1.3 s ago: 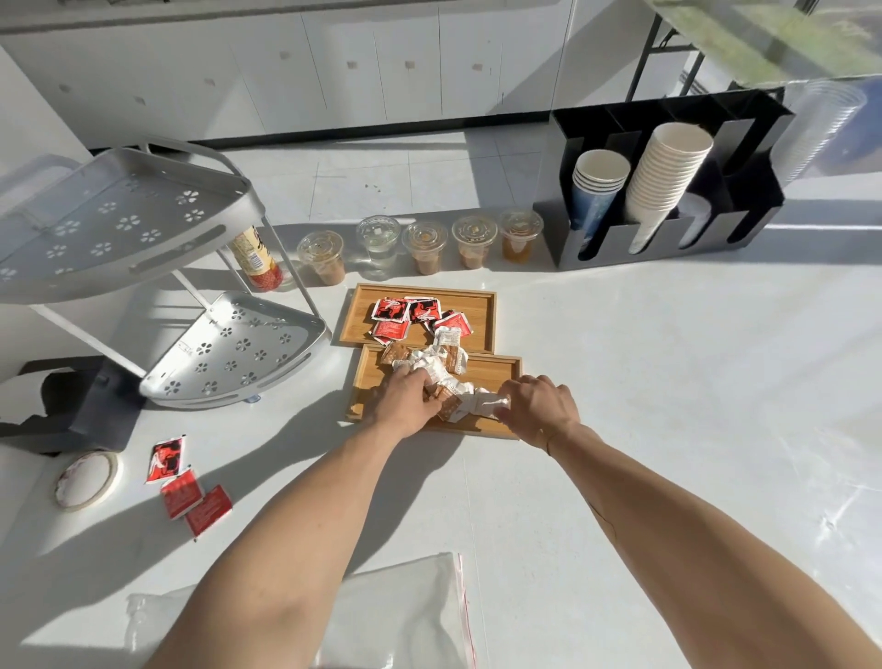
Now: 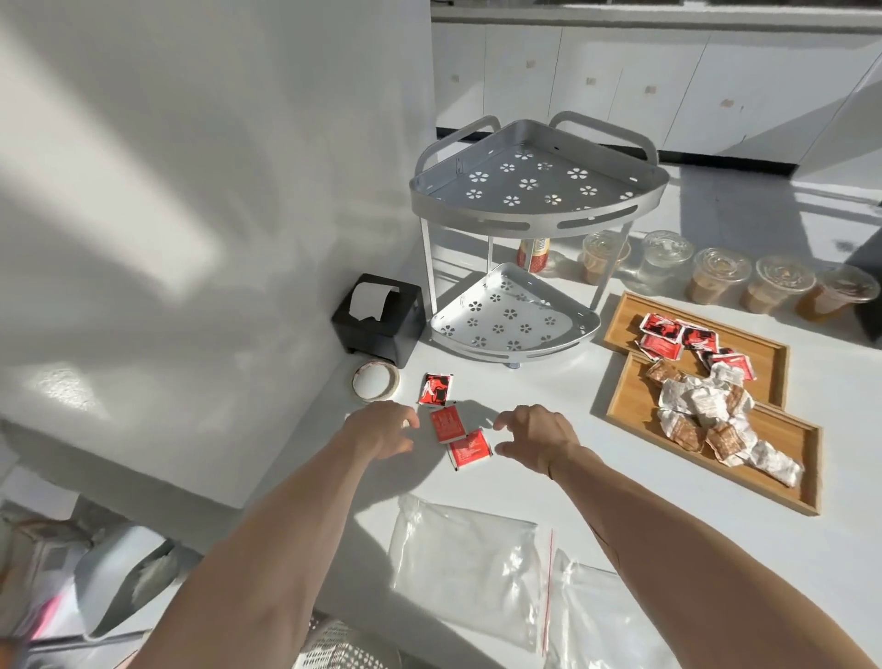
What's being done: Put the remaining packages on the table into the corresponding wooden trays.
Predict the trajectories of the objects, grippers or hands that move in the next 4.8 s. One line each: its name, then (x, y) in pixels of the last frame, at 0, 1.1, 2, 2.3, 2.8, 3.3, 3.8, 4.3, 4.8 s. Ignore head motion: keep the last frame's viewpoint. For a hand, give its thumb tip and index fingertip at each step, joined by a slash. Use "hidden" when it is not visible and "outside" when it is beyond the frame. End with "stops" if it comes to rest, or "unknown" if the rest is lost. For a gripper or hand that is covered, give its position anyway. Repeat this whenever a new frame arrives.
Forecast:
pair of red sachets: (441, 407) (434, 396) (471, 404) (559, 413) (647, 406) (664, 342) (673, 334) (688, 324) (671, 328)
single red sachet: (470, 450) (499, 429) (584, 460) (701, 481) (800, 467) (776, 385) (746, 365) (733, 357) (755, 362)
left hand: (410, 440)/(417, 422) (430, 397)/(428, 388) (470, 406)/(469, 393) (559, 408)/(566, 399) (664, 406)/(663, 388) (670, 337)/(678, 329) (681, 327)/(685, 315) (710, 346)/(712, 345) (701, 374)/(711, 377)
right hand: (496, 442)/(492, 419) (501, 427)/(499, 419) (597, 451)/(594, 448) (718, 474)/(710, 467) (825, 450)/(807, 445) (783, 369)/(782, 366) (757, 346)/(758, 350) (738, 360)/(728, 350) (741, 385)/(740, 378)

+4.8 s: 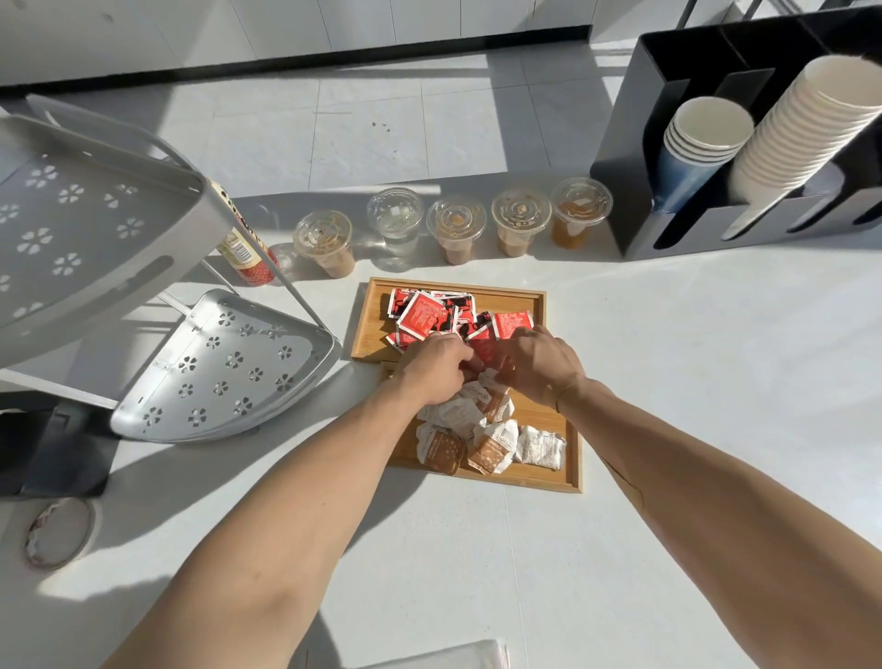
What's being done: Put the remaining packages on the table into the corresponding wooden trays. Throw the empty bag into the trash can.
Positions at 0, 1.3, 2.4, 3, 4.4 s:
clear zip bag: (444, 658) (444, 658) outside (370, 649) outside
left hand: (452, 370)/(469, 364) (249, 636)/(256, 592) outside outside outside
right hand: (491, 372)/(494, 358) (413, 576)/(430, 539) outside outside outside

